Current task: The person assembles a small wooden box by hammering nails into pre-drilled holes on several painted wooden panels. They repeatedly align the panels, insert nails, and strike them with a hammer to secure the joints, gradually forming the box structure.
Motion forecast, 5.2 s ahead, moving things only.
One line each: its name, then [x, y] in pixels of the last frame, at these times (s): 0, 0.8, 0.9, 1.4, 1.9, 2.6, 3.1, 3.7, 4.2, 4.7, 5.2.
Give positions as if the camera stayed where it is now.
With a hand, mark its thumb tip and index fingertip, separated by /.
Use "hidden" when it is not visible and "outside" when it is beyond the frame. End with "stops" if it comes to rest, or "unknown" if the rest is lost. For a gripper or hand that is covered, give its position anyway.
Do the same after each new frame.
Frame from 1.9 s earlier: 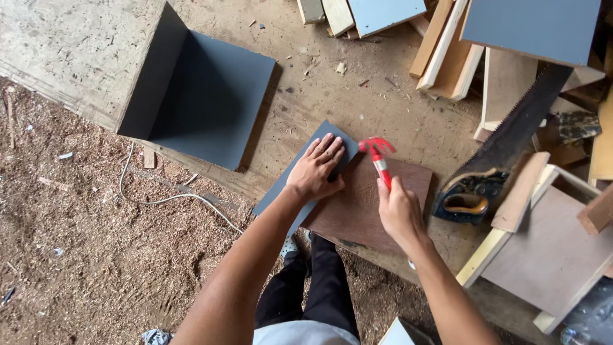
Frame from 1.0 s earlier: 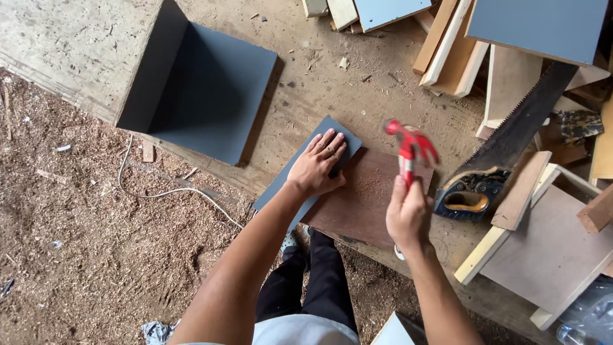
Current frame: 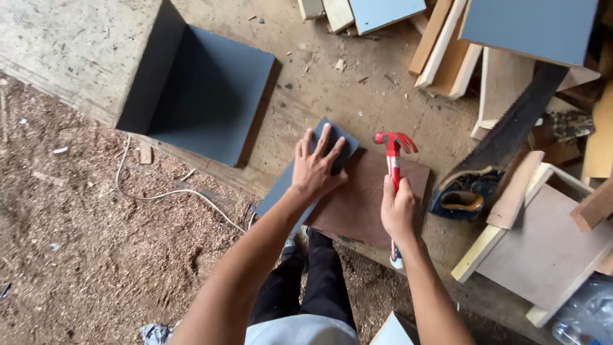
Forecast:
red claw hammer: [394, 172] [400, 176] [380, 172] [402, 167] [376, 173] [378, 170] [403, 173] [383, 175] [375, 169] [404, 179] [406, 180]
narrow wooden panel, blue-grey on one side and brown on the other: [306, 176] [329, 192] [327, 190] [327, 191] [325, 192] [327, 191] [325, 194] [326, 193] [326, 193] [324, 196] [294, 182]
left hand: [344, 175]/[344, 139] [346, 174]/[349, 144] [346, 174]/[349, 144] [346, 173]/[347, 141] [345, 175]/[348, 144] [347, 174]/[349, 142] [354, 190]/[347, 141] [354, 188]/[348, 140] [354, 189]/[346, 140] [351, 189]/[333, 135] [313, 150]/[311, 122]
right hand: [386, 180]/[390, 191] [392, 177]/[389, 183] [379, 178]/[379, 187] [390, 173]/[392, 183] [376, 175]/[382, 180] [374, 173]/[379, 181] [399, 183]/[398, 191] [381, 175]/[388, 187] [370, 172]/[376, 181] [397, 176]/[391, 189] [395, 181]/[396, 194]

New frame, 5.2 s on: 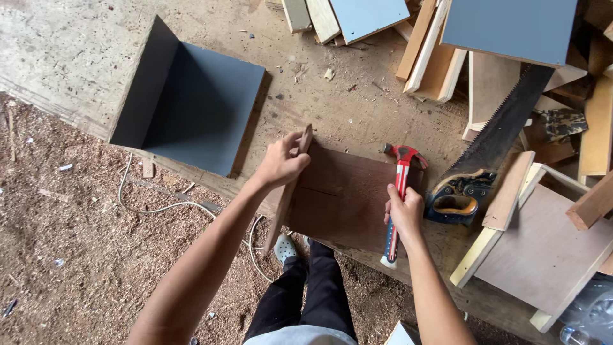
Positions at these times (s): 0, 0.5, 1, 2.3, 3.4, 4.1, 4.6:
red claw hammer: [400, 184] [395, 187] [413, 184] [362, 157] [395, 143] [375, 170] [375, 170]
narrow wooden panel, blue-grey on one side and brown on the other: [288, 190] [275, 181] [293, 192] [292, 191] [289, 183] [292, 179] [290, 177]
left hand: [306, 157]/[304, 130] [291, 139]/[281, 143] [334, 174]/[327, 149] [334, 178]/[334, 157] [351, 178]/[328, 147] [345, 200]/[325, 143] [333, 228]/[356, 166]
right hand: [389, 186]/[391, 198] [381, 196]/[395, 206] [419, 235]/[424, 197] [341, 96]/[342, 109] [396, 159]/[396, 173] [385, 235]/[364, 218] [387, 168]/[385, 166]

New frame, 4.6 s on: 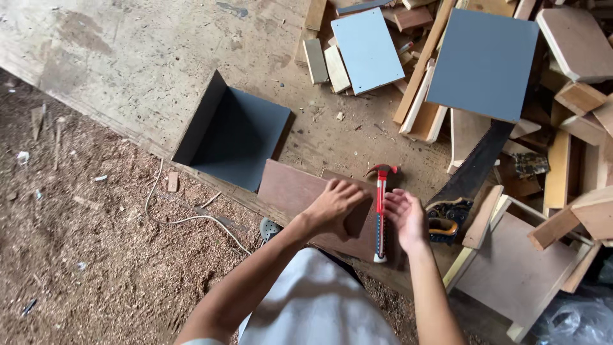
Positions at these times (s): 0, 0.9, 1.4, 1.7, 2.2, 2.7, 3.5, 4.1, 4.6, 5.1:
red claw hammer: [381, 199] [381, 199] [386, 203] [399, 204] [398, 222] [394, 200] [380, 200] [371, 203] [393, 199] [375, 202]
narrow wooden panel, blue-grey on one side and brown on the other: [314, 198] [311, 207] [309, 175] [310, 187] [318, 207] [317, 211] stops
left hand: [347, 243]/[368, 193] [292, 174]/[292, 174] [335, 209]/[350, 194] [332, 237]/[349, 196] [359, 217]/[345, 175] [354, 220]/[341, 184] stops
right hand: [392, 197]/[390, 196] [372, 235]/[373, 214] [384, 242]/[393, 230] [390, 230]/[404, 219] [392, 245]/[392, 240] [388, 218]/[385, 224] [378, 216]/[383, 223] [372, 217]/[376, 222] [384, 217]/[382, 223] [378, 215]/[381, 222]

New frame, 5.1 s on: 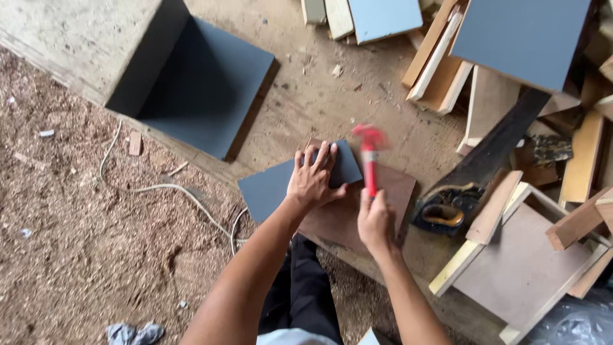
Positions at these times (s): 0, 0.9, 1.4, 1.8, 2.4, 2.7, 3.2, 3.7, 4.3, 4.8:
red claw hammer: [370, 172] [377, 167] [364, 170] [364, 165] [380, 168] [393, 175] [426, 176] [402, 149] [365, 135] [392, 138]
narrow wooden panel, blue-grey on one side and brown on the other: [300, 181] [302, 180] [300, 181] [301, 179] [302, 178] [301, 180] [288, 149] [297, 177] [298, 181] [303, 179]
left hand: [348, 189]/[333, 145] [347, 187]/[332, 144] [347, 188]/[331, 144] [348, 188]/[332, 144] [347, 187]/[332, 143] [346, 192]/[334, 142] [302, 120]/[294, 125] [323, 144]/[318, 117] [337, 155]/[332, 129] [339, 154]/[334, 130]
right hand: [372, 187]/[375, 195] [370, 189]/[372, 196] [371, 190]/[372, 200] [367, 185]/[372, 191] [375, 188]/[374, 197] [388, 194]/[387, 208] [423, 201]/[425, 211] [415, 152]/[413, 153] [383, 138]/[387, 139] [412, 141]/[424, 142]

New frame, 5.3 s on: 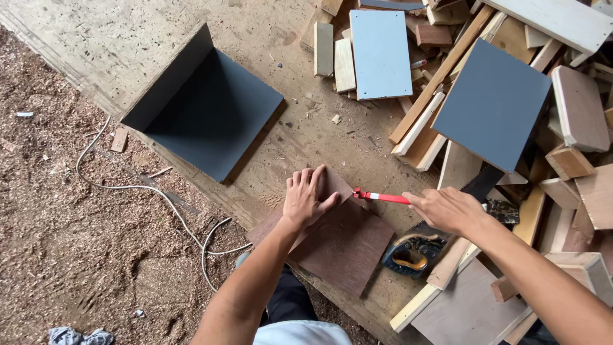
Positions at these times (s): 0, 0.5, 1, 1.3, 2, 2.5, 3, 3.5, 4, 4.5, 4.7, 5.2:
red claw hammer: [389, 198] [390, 201] [385, 200] [385, 203] [383, 207] [382, 181] [392, 181] [353, 194] [363, 181] [349, 152] [334, 167] [329, 189]
narrow wooden panel, blue-grey on one side and brown on the other: [299, 212] [300, 209] [301, 209] [300, 212] [304, 203] [315, 205] [339, 231] [344, 236] [350, 233] [346, 232] stops
left hand: [337, 195]/[320, 164] [340, 193]/[313, 159] [338, 185]/[309, 167] [341, 188]/[310, 173] [346, 182]/[315, 169] [333, 168]/[309, 169] [316, 207]/[304, 215] [313, 230]/[320, 218] [320, 227]/[323, 212] stops
right hand: [416, 207]/[406, 191] [406, 210]/[412, 202] [394, 204]/[413, 218] [395, 209]/[413, 215] [391, 213]/[405, 218] [411, 193]/[409, 192] [410, 191]/[420, 195] [370, 184]/[387, 184] [382, 140]/[390, 135] [337, 130]/[344, 142] [319, 164]/[329, 172] [313, 233]/[326, 235]

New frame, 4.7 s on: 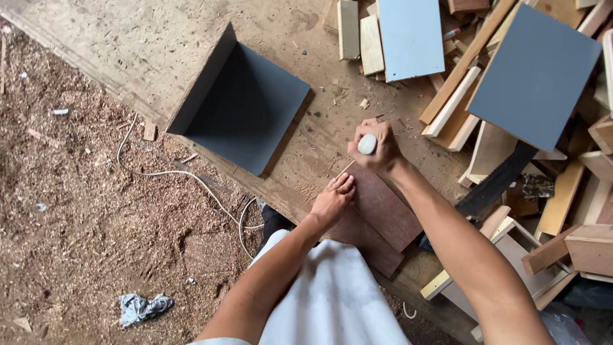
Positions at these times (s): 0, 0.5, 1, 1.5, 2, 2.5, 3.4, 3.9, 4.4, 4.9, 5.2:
red claw hammer: [369, 146] [367, 171] [367, 178] [365, 183] [378, 194] [398, 186] [391, 166] [388, 173] [365, 146] [380, 173] [390, 191]
right hand: [353, 143]/[363, 151] [352, 214]/[366, 215] [361, 229]/[382, 196] [357, 232]/[361, 221] [373, 232]/[373, 233] [401, 227]/[407, 213] [382, 170]/[388, 172] [381, 129]/[391, 146] [356, 94]/[357, 106] [377, 160]/[383, 173] [461, 190]/[448, 209]

